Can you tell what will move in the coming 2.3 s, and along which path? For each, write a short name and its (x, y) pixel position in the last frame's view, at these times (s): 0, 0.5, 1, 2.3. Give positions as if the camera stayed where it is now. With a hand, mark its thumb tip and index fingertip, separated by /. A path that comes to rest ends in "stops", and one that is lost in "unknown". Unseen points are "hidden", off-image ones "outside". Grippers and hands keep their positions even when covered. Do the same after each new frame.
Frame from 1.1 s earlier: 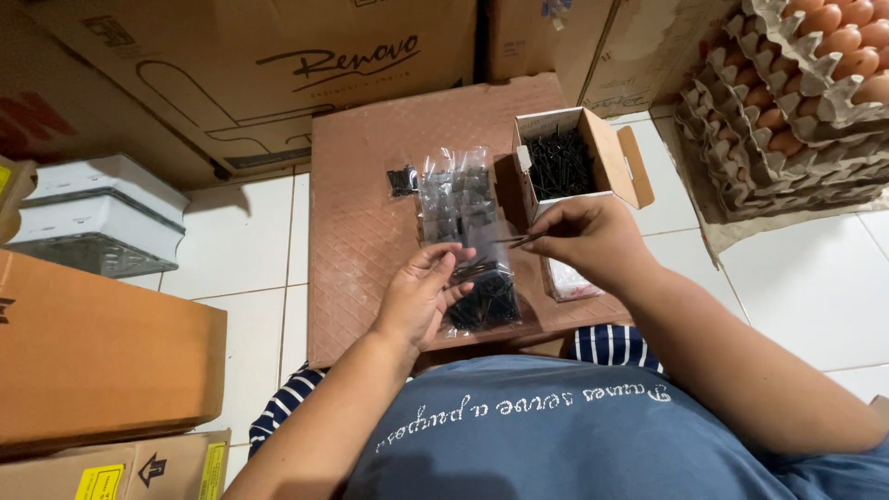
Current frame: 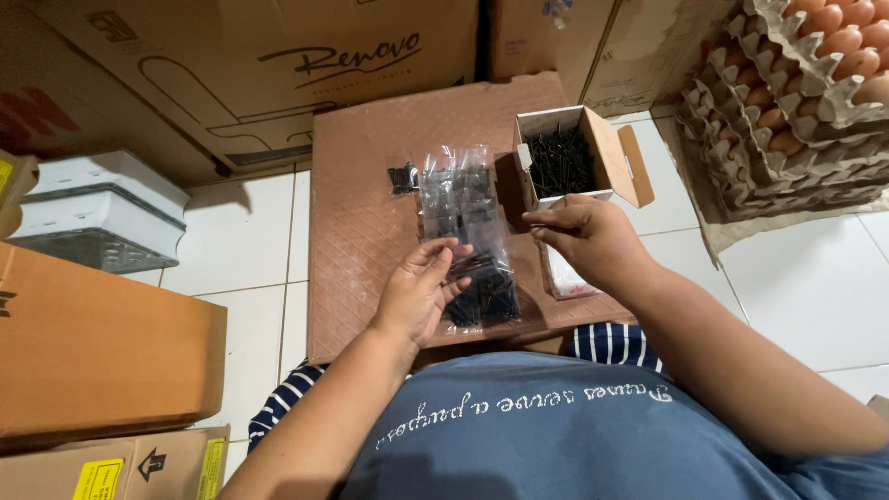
thin black hairpins: (538, 226) (534, 236) (492, 250) (491, 262)
left hand: (447, 251)/(453, 241) (447, 253)/(451, 242) (464, 257)/(466, 243) (463, 262)/(465, 246)
right hand: (534, 234)/(528, 217) (552, 247)/(551, 237) (518, 254)/(513, 242) (501, 264)/(500, 251)

